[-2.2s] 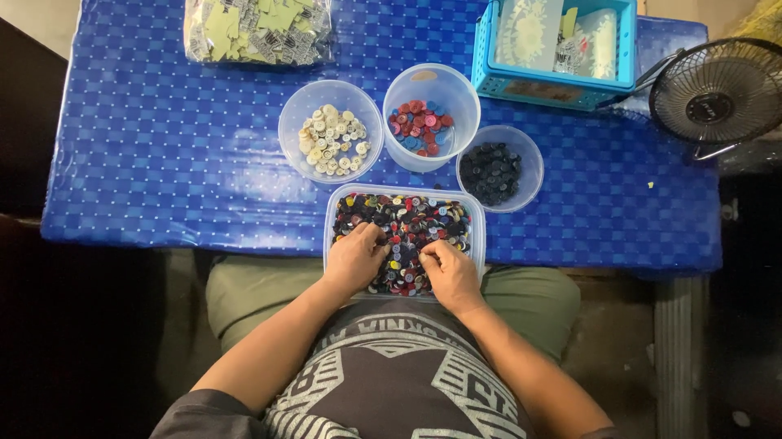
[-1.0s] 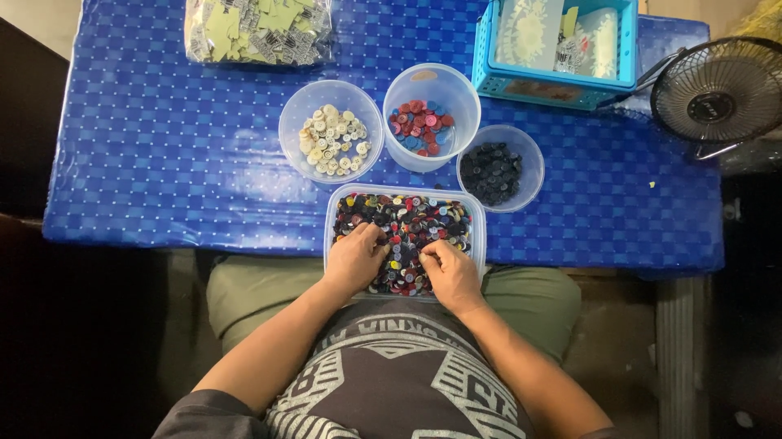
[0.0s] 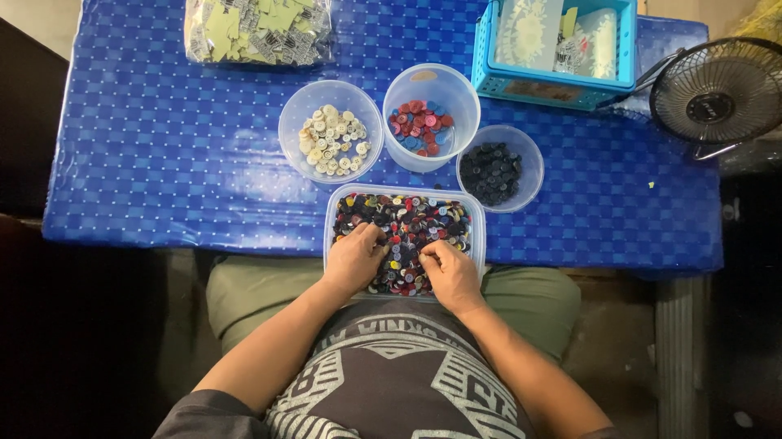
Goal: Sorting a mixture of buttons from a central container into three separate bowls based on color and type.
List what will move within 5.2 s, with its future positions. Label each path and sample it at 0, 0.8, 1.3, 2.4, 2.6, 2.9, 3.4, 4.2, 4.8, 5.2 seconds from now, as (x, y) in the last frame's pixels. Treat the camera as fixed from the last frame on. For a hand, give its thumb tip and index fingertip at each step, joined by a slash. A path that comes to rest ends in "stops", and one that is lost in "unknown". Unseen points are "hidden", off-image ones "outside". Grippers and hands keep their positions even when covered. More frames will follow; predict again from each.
left hand: (384, 249)/(382, 240) (379, 245)/(382, 237) (379, 243)/(381, 235) (391, 253)/(384, 233) (394, 262)/(390, 234) (391, 254)/(385, 242) (383, 239)/(382, 232) (390, 262)/(383, 241) (385, 232)/(380, 238) (381, 234)/(383, 231)
right hand: (424, 255)/(424, 253) (433, 252)/(428, 245) (433, 253)/(425, 246) (412, 267)/(417, 237) (412, 266)/(417, 248) (421, 260)/(424, 251) (419, 252)/(429, 227) (416, 266)/(418, 250) (425, 251)/(421, 248) (431, 248)/(425, 241)

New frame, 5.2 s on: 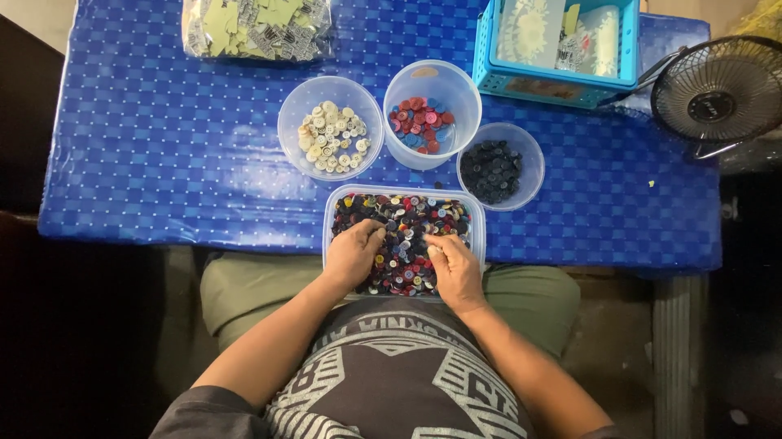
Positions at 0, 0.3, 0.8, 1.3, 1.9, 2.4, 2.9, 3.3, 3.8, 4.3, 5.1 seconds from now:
left hand: (381, 232)/(382, 228) (393, 243)/(385, 231) (395, 262)/(386, 236) (391, 242)/(380, 241) (379, 240)/(382, 230) (382, 238)/(386, 227) (383, 238)/(374, 216) (401, 275)/(390, 219) (400, 288)/(395, 222) (395, 269)/(395, 223) (390, 262)/(389, 227)
right hand: (431, 246)/(425, 239) (420, 252)/(425, 231) (413, 264)/(418, 248) (421, 252)/(423, 252) (434, 247)/(425, 239) (426, 250)/(436, 222) (417, 258)/(428, 221) (403, 281)/(410, 227) (403, 285)/(409, 229) (416, 266)/(410, 228) (420, 259)/(416, 240)

